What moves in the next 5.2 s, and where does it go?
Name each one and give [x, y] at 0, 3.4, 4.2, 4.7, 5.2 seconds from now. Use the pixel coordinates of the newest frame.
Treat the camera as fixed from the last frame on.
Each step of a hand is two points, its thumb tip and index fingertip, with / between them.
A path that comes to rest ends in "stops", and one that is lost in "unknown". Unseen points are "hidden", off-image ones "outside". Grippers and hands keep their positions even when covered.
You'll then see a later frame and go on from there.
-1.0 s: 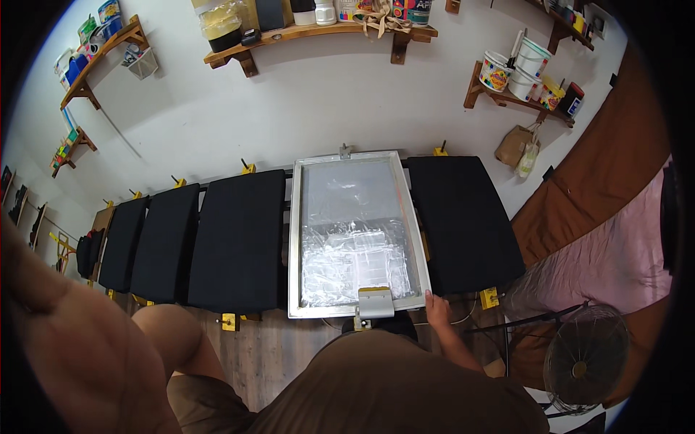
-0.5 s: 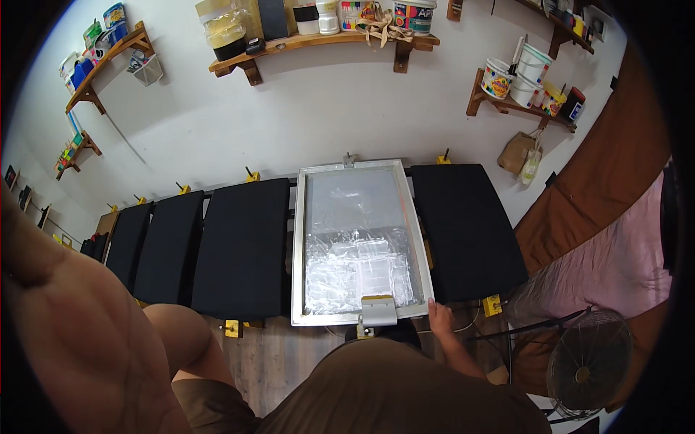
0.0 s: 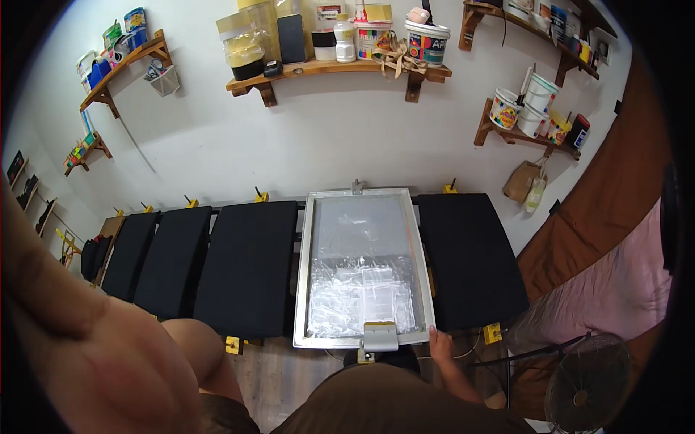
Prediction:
right hand: [434, 327]/[434, 338] [564, 364]/[595, 296] [472, 332]/[480, 327] [455, 394]/[462, 386] [445, 378]/[456, 371]

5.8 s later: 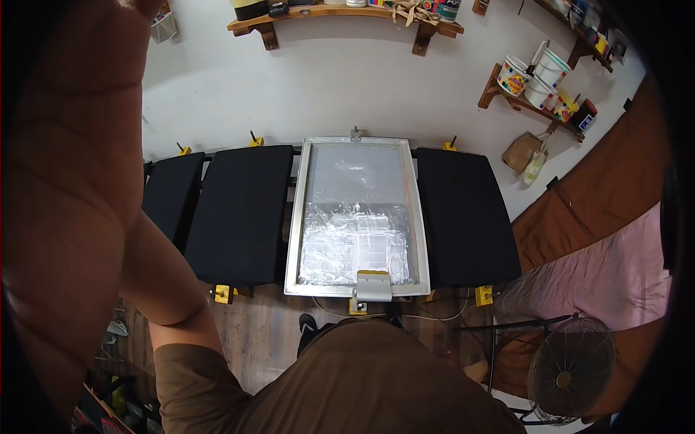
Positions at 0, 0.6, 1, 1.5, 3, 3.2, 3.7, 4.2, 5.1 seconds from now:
metal squeegee with yellow blade: [374, 286] [374, 286] [374, 286] [374, 286] [379, 253] [378, 278] [376, 276] [376, 241] [376, 261]
right hand: [437, 358]/[447, 352] [434, 351]/[442, 346] [442, 348]/[450, 345] [400, 309]/[408, 297] [384, 258]/[383, 250] [384, 280]/[383, 270] [382, 277]/[380, 270] [384, 244]/[381, 236] [384, 263]/[380, 256]

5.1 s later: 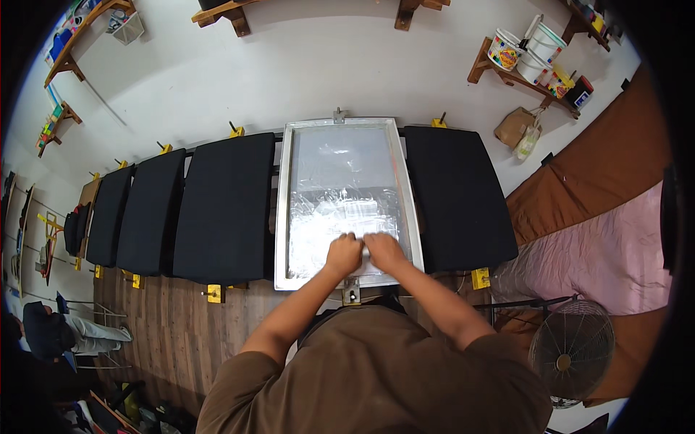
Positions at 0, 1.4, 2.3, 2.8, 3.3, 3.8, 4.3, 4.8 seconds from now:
metal squeegee with yellow blade: [365, 250] [364, 247] [365, 258] [365, 257] [364, 228] [364, 259] [362, 224] [363, 254]
left hand: [357, 252]/[357, 249] [355, 250]/[355, 248] [356, 263]/[355, 260] [357, 263]/[359, 257] [353, 232]/[354, 228] [353, 264]/[351, 261] [352, 229]/[352, 226] [353, 257]/[353, 253]
right hand: [374, 251]/[369, 245] [373, 250]/[370, 241] [374, 262]/[369, 253] [374, 260]/[369, 252] [371, 232]/[367, 225] [374, 266]/[373, 260] [372, 228]/[367, 223] [374, 258]/[371, 253]

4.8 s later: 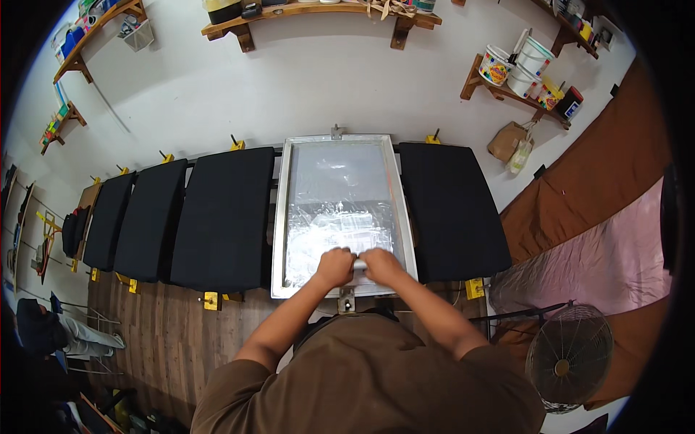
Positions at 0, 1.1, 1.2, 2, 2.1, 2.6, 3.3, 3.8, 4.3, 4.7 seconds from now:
metal squeegee with yellow blade: [358, 264] [357, 244] [358, 247] [360, 247] [361, 259] [360, 237] [359, 234] [360, 262] [359, 271] [357, 233]
left hand: [349, 267]/[349, 264] [347, 247]/[352, 242] [347, 251]/[352, 245] [348, 253]/[349, 250] [350, 266]/[350, 263] [350, 246]/[351, 241] [348, 241]/[350, 238] [350, 269]/[350, 265] [350, 270]/[352, 265] [347, 241]/[351, 237]
right hand: [369, 269]/[366, 264] [366, 251]/[363, 243] [365, 254]/[362, 246] [368, 252]/[367, 247] [370, 264]/[368, 259] [367, 248]/[365, 240] [367, 240]/[364, 234] [369, 270]/[366, 261] [369, 270]/[363, 263] [365, 242]/[362, 235]

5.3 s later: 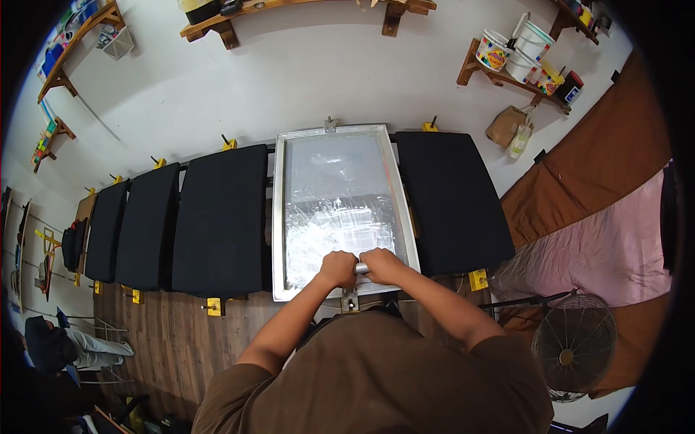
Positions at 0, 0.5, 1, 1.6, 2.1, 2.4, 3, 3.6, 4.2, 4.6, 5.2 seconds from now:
metal squeegee with yellow blade: [361, 267] [362, 253] [357, 237] [362, 258] [361, 272] [358, 240] [358, 260] [361, 276] [361, 260] [359, 242] [359, 240]
left hand: [349, 273]/[349, 270] [351, 257]/[356, 248] [348, 243]/[349, 240] [352, 268]/[351, 262] [352, 273]/[353, 269] [348, 247]/[349, 243] [349, 268]/[347, 263] [352, 278]/[353, 274] [350, 264]/[351, 261] [349, 247]/[353, 243] [348, 245]/[352, 242]
right hand: [369, 272]/[367, 264] [371, 257]/[364, 247] [367, 241]/[361, 234] [370, 265]/[367, 257] [370, 271]/[365, 264] [368, 245]/[365, 239] [368, 267]/[367, 260] [372, 276]/[368, 270] [370, 262]/[368, 256] [367, 248]/[364, 241] [369, 244]/[365, 237]

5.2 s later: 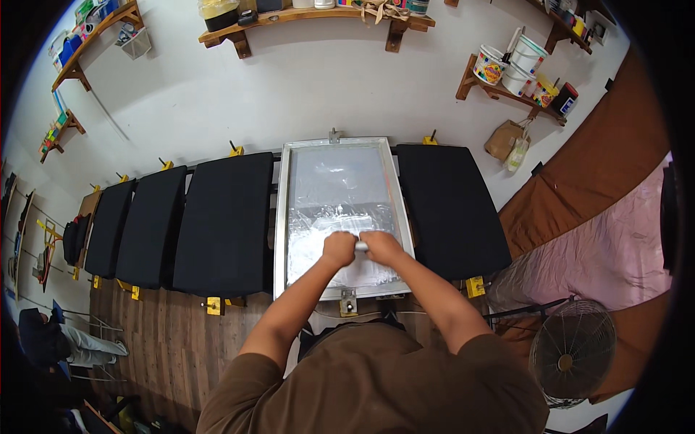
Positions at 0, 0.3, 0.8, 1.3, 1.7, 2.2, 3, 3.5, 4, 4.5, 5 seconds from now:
metal squeegee with yellow blade: [361, 246] [362, 240] [361, 263] [364, 286] [361, 291] [368, 284] stops
left hand: [350, 250]/[353, 248] [349, 245]/[352, 242] [349, 267]/[351, 266] [355, 289]/[355, 283] [355, 302]/[349, 285] [280, 285]/[275, 298] [261, 276]/[265, 295] stops
right hand: [369, 249]/[366, 243] [368, 245]/[366, 238] [369, 269]/[369, 261] [370, 291]/[368, 280] [369, 305]/[366, 284] [417, 281]/[421, 281] [425, 272]/[425, 275] [423, 267]/[423, 271] stops

